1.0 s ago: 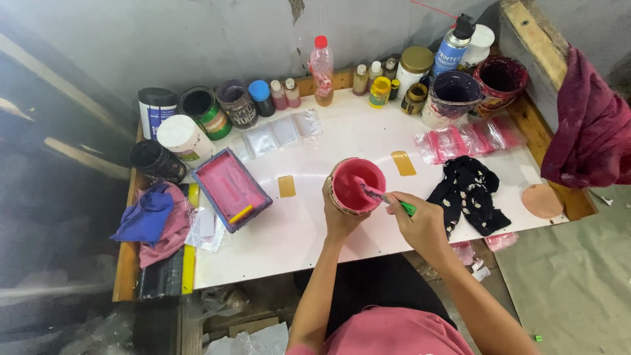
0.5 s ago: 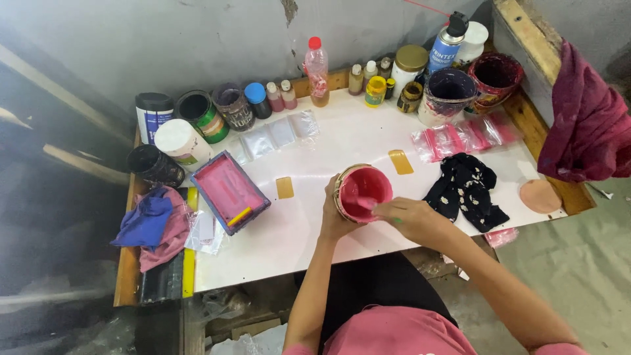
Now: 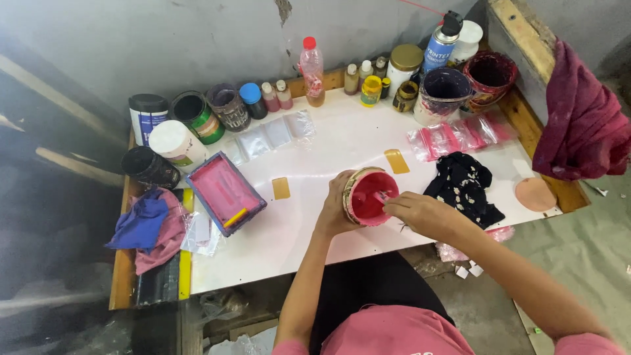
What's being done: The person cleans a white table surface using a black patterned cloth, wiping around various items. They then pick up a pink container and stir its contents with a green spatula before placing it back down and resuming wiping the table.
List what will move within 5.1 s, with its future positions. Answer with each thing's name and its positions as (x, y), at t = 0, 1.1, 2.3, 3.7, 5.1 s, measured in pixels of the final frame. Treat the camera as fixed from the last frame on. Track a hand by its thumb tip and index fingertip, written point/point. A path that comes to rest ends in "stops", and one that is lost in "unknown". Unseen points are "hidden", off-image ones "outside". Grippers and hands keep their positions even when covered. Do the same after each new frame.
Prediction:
pink paint container: (371, 197) (344, 186) (337, 178) (344, 111) (339, 92)
green-handled spatula: (388, 200) (382, 197) (389, 177) (352, 99) (352, 99)
black patterned cloth: (463, 187) (463, 187) (463, 187) (421, 214) (373, 151)
left hand: (379, 223)/(357, 175) (363, 205)/(321, 175) (366, 190)/(319, 162) (363, 134)/(329, 134) (301, 180)/(303, 195)
right hand: (393, 212)/(385, 212) (407, 196)/(400, 195) (413, 188)/(401, 187) (393, 206)/(412, 191) (356, 136)/(359, 126)

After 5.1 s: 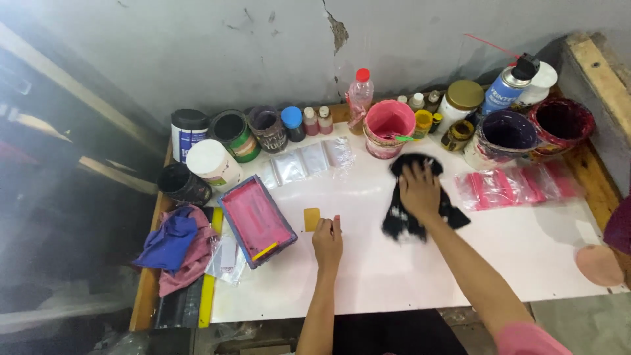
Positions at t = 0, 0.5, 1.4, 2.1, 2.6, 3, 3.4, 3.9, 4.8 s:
black patterned cloth: (419, 197) (423, 218) (438, 269) (381, 281) (385, 275) (392, 267) (392, 257) (388, 257) (354, 237)
left hand: (337, 217)/(336, 233) (337, 218)/(337, 225) (347, 221)/(337, 214) (362, 243)/(339, 233) (360, 228)/(368, 227) (366, 232)/(345, 208) (386, 238)/(349, 206) (377, 262)/(351, 217) (337, 248)/(331, 231)
right hand: (400, 176)/(404, 165) (407, 195)/(411, 184) (420, 246)/(419, 234) (357, 233)/(360, 245) (364, 228)/(372, 245) (371, 226)/(376, 245) (390, 207)/(388, 225) (385, 207)/(377, 223) (319, 216)/(328, 198)

